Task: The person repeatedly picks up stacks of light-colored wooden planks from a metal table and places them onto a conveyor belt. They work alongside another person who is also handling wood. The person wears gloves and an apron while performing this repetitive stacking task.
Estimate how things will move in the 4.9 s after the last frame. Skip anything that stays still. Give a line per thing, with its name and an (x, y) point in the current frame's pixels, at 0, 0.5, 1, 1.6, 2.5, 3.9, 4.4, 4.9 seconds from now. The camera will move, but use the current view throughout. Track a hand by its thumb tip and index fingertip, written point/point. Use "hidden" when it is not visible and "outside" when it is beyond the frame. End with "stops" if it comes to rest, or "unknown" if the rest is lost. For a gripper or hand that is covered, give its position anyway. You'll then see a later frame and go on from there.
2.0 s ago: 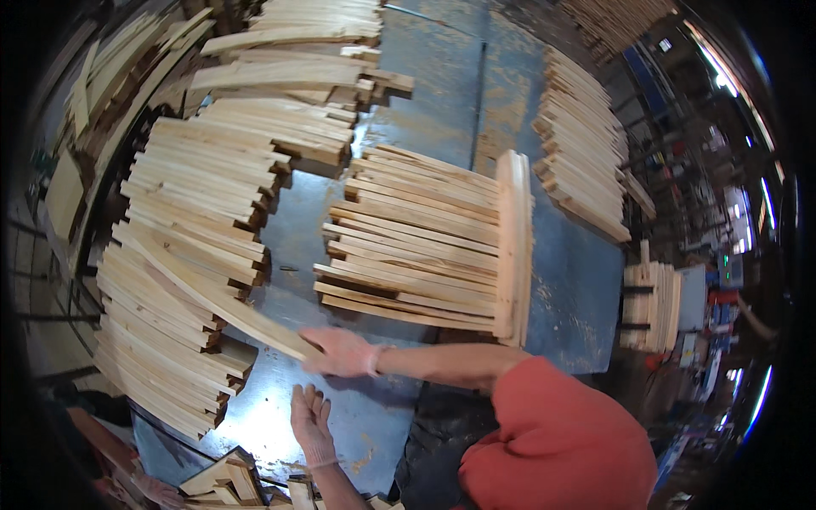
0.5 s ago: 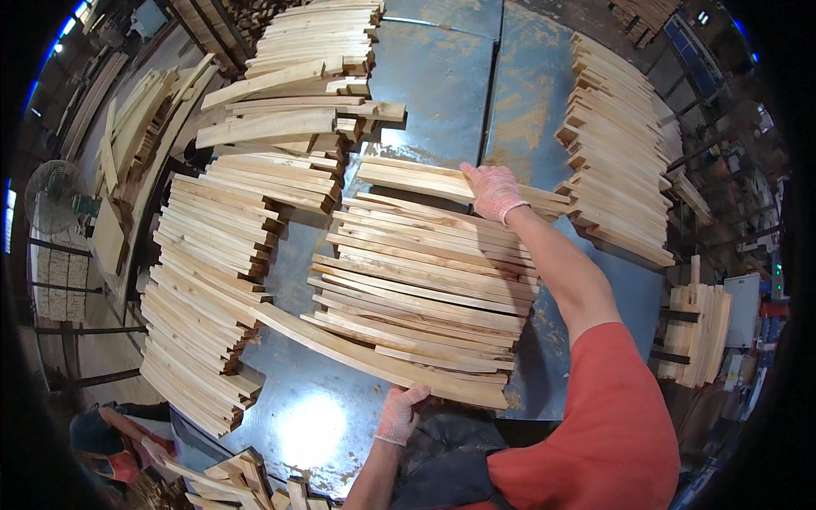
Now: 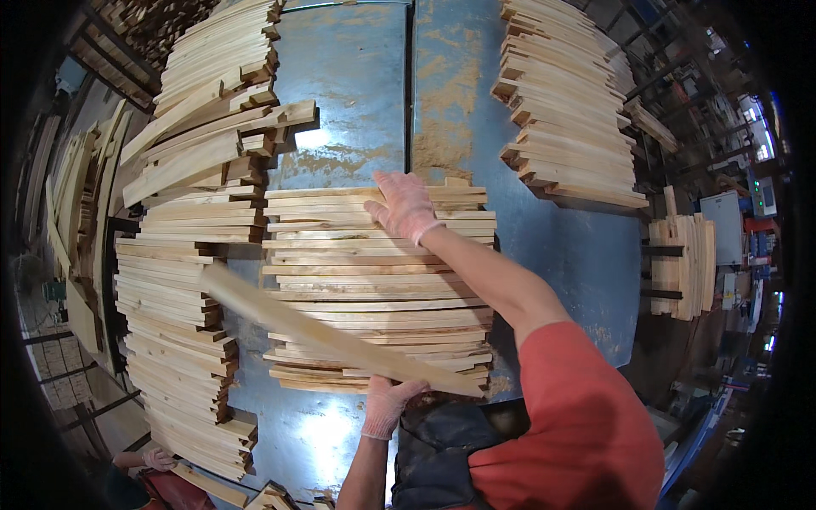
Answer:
long curved wooden plank: (338, 339) (451, 275) (464, 269) (473, 268) (423, 281) stops
small bunch of wooden planks: (376, 200) (343, 217) (343, 217) (343, 217) hidden hidden hidden hidden
wide stack of wooden planks: (172, 325) (172, 325) (172, 325) (172, 325) (172, 325) (172, 325) (172, 325) (201, 374)
left hand: (423, 382)/(415, 365) (455, 353)/(447, 342) (391, 378)/(395, 384) (397, 373)/(400, 374) (303, 450)/(306, 442) (250, 445)/(258, 457) stops
right hand: (374, 203)/(383, 175) (465, 276)/(468, 260) (466, 265)/(472, 250) (473, 265)/(480, 248) (273, 406)/(253, 374) (237, 376)/(216, 352) (237, 368)/(217, 347) (237, 367)/(218, 347)

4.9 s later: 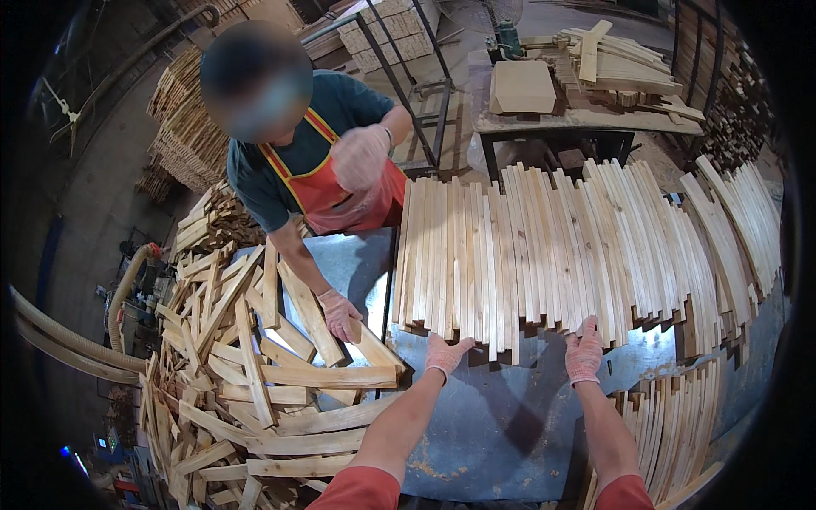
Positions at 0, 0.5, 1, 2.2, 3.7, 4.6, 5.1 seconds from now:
wide stack of wooden planks: (513, 258) (504, 264) (511, 269) (486, 407) (379, 498) outside outside
left hand: (472, 341)/(440, 336) (462, 337)/(445, 333) (424, 338)/(416, 346) (420, 423)/(400, 399) outside unknown
right hand: (575, 337)/(596, 315) (576, 334)/(594, 315) (546, 355)/(568, 335) (562, 421)/(582, 403) (470, 488)/(481, 486) outside outside

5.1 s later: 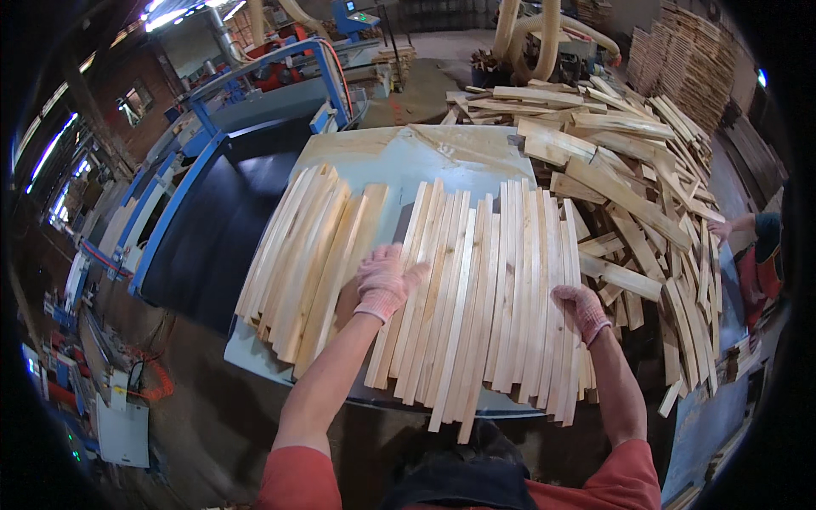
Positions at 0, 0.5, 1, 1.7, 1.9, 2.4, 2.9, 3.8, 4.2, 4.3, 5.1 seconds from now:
wide stack of wooden planks: (482, 296) (470, 287) (377, 257) (213, 241) (202, 242) (208, 235) (208, 210) hidden hidden hidden hidden
narrow stack of wooden planks: (310, 261) (313, 255) (294, 246) (192, 237) (180, 235) (175, 223) hidden hidden hidden hidden hidden
left hand: (419, 272)/(389, 248) (356, 272)/(343, 234) (276, 254)/(258, 240) (184, 244)/(176, 236) (175, 245)/(168, 240) (169, 238)/(164, 236) (228, 246)/(241, 232) (512, 468)/(513, 462) (617, 467)/(618, 459) (627, 460)/(627, 453) (693, 452)/(686, 448)
right hand: (558, 291)/(555, 288) (554, 282)/(553, 278) (486, 261)/(485, 265) (257, 235)/(254, 243) (226, 234)/(235, 234) (217, 239)/(235, 244) (238, 346)/(240, 343) outside (593, 509)/(588, 506) (615, 498)/(611, 499) unknown

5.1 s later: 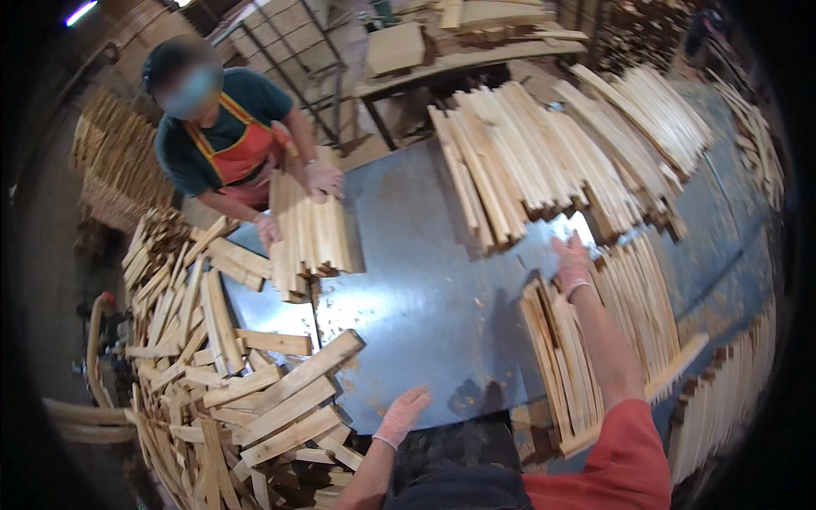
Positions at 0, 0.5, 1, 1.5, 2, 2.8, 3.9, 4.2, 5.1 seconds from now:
wide stack of wooden planks: (510, 156) (510, 156) (510, 156) (481, 162) (473, 170) (460, 189) (442, 226) (431, 286) outside
left hand: (428, 398)/(426, 391) (439, 356)/(429, 353) (443, 272)/(423, 267) (432, 211)/(428, 210) (425, 210)/(417, 211) (383, 230)/(380, 219) (380, 256)/(381, 254) (368, 314)/(368, 303) outside
right hand: (550, 241)/(567, 230) (562, 200)/(582, 190) (566, 199)/(582, 191) (538, 186)/(546, 189) (515, 176)/(523, 187) (527, 218)/(531, 215) (504, 235)/(501, 235) (512, 281)/(511, 279) outside

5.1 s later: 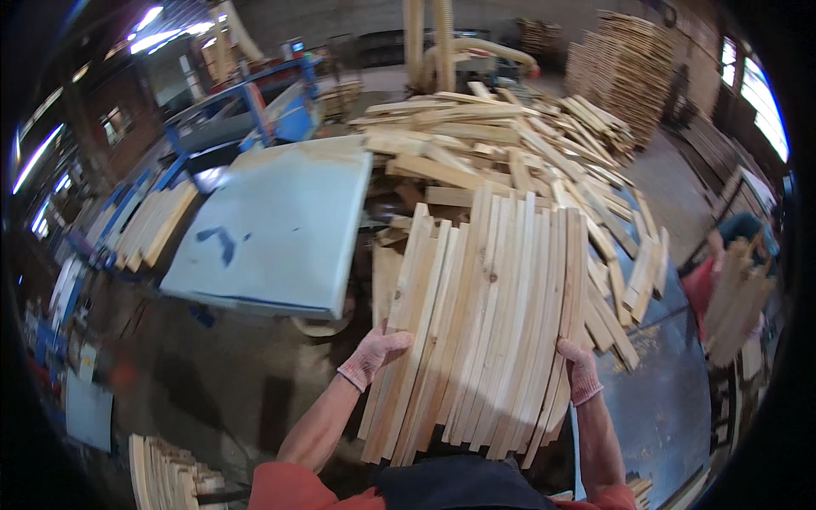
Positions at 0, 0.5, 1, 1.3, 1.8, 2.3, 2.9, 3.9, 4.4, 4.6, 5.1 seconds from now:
wide stack of wooden planks: (482, 325) (305, 313) (256, 260) (227, 241) (200, 229) (195, 223) (211, 226) (175, 211) (208, 230) (208, 229) (204, 223)
left hand: (408, 339)/(412, 323) (243, 343)/(259, 340) (212, 260)/(221, 266) (201, 238)/(195, 232) (183, 231)/(174, 222) (185, 230)/(182, 228) (192, 240)/(197, 235) (111, 241)/(107, 240) (116, 231)/(117, 233) (128, 231)/(132, 229) (187, 233)/(197, 228)
right hand: (561, 345)/(551, 334) (349, 283)/(351, 281) (284, 246)/(297, 242) (249, 232)/(260, 230) (210, 217)/(218, 220) (202, 217)/(219, 226) (221, 222)/(242, 230) (179, 234)/(192, 223) (221, 247)/(238, 258) (215, 251)/(232, 259) (216, 244)/(225, 255)

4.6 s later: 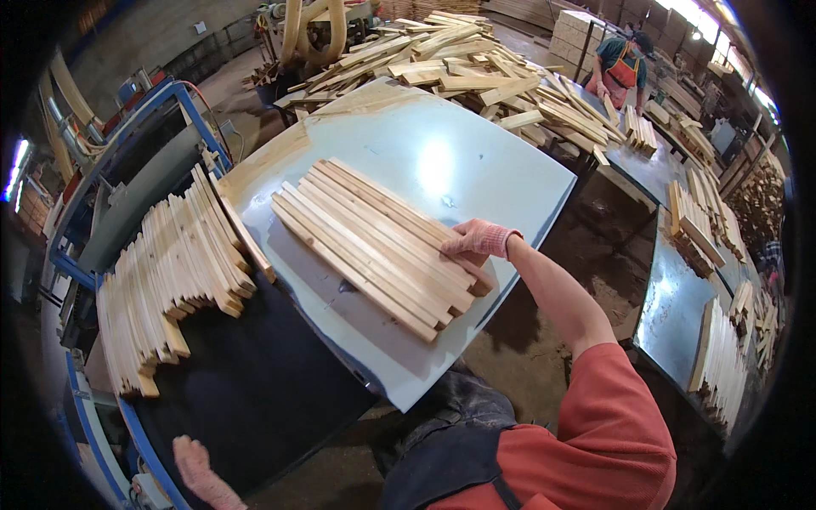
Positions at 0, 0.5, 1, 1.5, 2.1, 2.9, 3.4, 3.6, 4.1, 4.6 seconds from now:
wide stack of wooden planks: (380, 246) (380, 238) (374, 223) (391, 232) (386, 250) (382, 249) (376, 250) (375, 253) (265, 340) (164, 424)
single wooden plank: hidden (404, 203) (396, 189) (369, 197) outside hidden hidden hidden hidden hidden
single wooden plank: (241, 229) (241, 229) (241, 229) (241, 229) (245, 219) (253, 267) hidden hidden hidden hidden
left hand: (186, 448)/(178, 438) (421, 249)/(403, 241) (426, 207)/(407, 204) (405, 222)/(381, 214) (301, 277)/(283, 269) (282, 314)/(288, 322) (399, 336)/(375, 327) (381, 329)/(344, 321) (286, 402)/(245, 384) (193, 447)/(163, 442)
right hand: (440, 249)/(445, 247) (450, 230)/(454, 240) (465, 226)/(448, 206) (451, 250)/(437, 250) (398, 65)/(411, 72) (463, 232)/(461, 210) (436, 217)/(427, 213) (410, 219)/(411, 223) (295, 351)/(307, 324) (171, 442)/(182, 432)

